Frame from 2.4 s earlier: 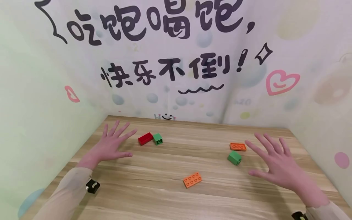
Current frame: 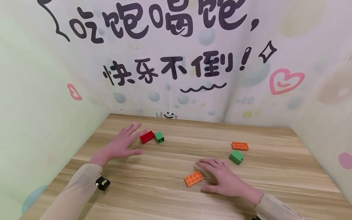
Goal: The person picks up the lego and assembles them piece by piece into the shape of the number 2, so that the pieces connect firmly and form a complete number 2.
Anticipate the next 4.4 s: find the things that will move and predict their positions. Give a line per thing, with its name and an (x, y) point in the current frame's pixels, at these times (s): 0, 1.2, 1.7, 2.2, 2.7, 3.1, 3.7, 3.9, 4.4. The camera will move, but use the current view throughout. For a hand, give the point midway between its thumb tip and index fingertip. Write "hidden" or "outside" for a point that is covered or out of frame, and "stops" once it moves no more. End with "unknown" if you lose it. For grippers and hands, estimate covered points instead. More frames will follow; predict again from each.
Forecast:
flat orange lego plate: (194, 178) (194, 179) (194, 178) (193, 177) (194, 175) (196, 170) (195, 163) stops
left hand: (144, 141) (148, 140) (154, 136) (157, 131) (159, 133) stops
right hand: (198, 175) (195, 176) (195, 175) (195, 174) (196, 173) (198, 169) (197, 163) stops

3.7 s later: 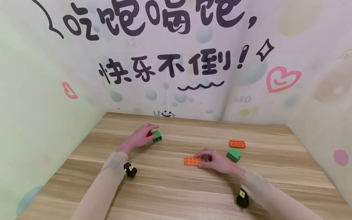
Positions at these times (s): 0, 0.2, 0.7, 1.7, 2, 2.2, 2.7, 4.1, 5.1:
left hand: (157, 131) (157, 131) (157, 131) (160, 135) stops

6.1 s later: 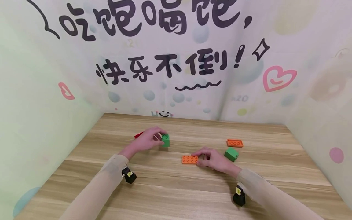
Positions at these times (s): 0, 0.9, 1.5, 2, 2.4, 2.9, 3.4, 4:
green square lego brick: (166, 141) (173, 145) (178, 149) (181, 151) (182, 152) (184, 153) (186, 155) (186, 155)
left hand: (166, 139) (173, 144) (178, 147) (180, 149) (182, 150) (184, 152) stops

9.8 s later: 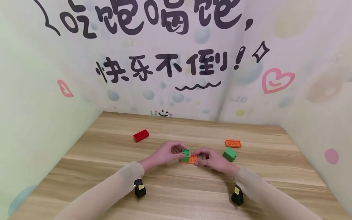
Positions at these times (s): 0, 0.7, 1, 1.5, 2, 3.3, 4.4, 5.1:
left hand: (186, 153) (184, 152) (184, 152) (184, 153) (184, 152) (161, 131) (147, 130) (147, 132)

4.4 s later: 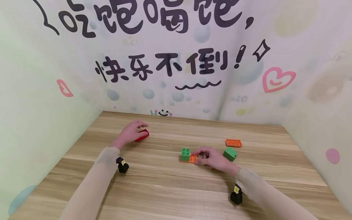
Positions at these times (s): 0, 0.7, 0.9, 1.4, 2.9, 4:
long red lego brick: (142, 136) (143, 134) (143, 132) (146, 129) (164, 131) (167, 131)
left hand: (147, 130) (146, 131) (147, 131) (150, 127) (163, 129) (164, 130)

